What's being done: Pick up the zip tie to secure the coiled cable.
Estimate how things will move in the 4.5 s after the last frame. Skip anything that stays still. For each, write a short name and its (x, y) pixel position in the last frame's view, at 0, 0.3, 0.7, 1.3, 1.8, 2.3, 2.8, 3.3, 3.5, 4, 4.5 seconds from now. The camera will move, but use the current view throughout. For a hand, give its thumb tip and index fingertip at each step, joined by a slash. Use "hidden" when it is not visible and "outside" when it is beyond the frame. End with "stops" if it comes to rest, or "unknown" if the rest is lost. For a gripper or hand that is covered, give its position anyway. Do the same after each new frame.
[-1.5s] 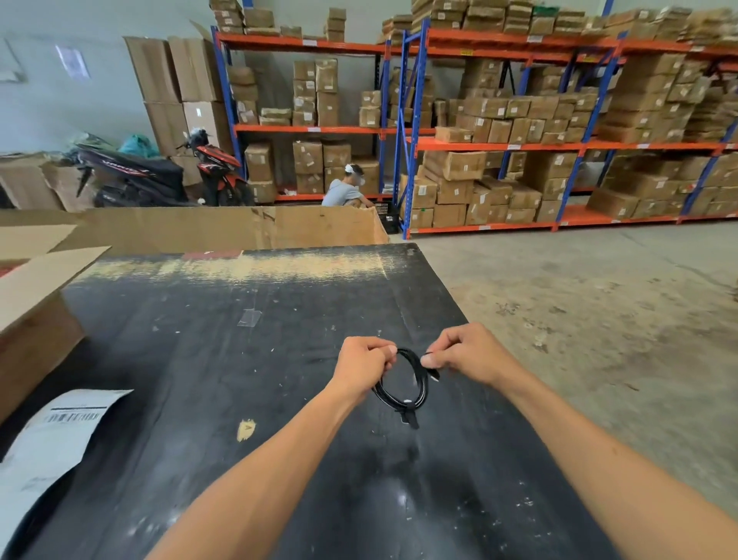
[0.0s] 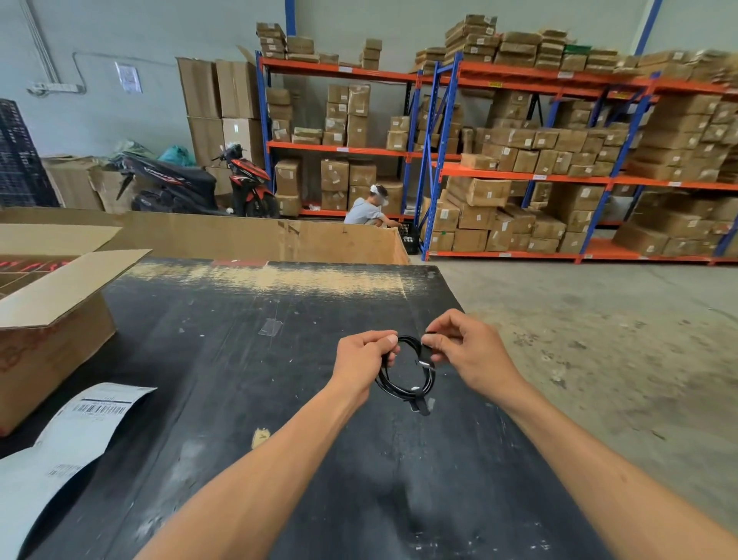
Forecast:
coiled black cable: (406, 369) (409, 369) (419, 370) (420, 364) (412, 365) (410, 364) (397, 378) (401, 368) (422, 372) (438, 418) (435, 422)
left hand: (392, 341)/(397, 337) (394, 338)/(400, 335) (403, 340)/(408, 338) (404, 337)/(409, 333) (404, 335)/(411, 330) (407, 332)/(413, 324) (406, 344)/(407, 341) (393, 352)/(393, 351) (404, 374)/(403, 369) (418, 411)/(419, 416) (423, 414)/(420, 414)
right hand: (426, 340)/(430, 339) (417, 358)/(415, 343) (432, 346)/(422, 343) (434, 332)/(425, 327) (420, 325)/(417, 326) (420, 322)/(407, 312) (410, 340)/(412, 344) (411, 353)/(415, 356) (437, 370)/(440, 369) (457, 411)/(469, 401) (454, 409)/(466, 410)

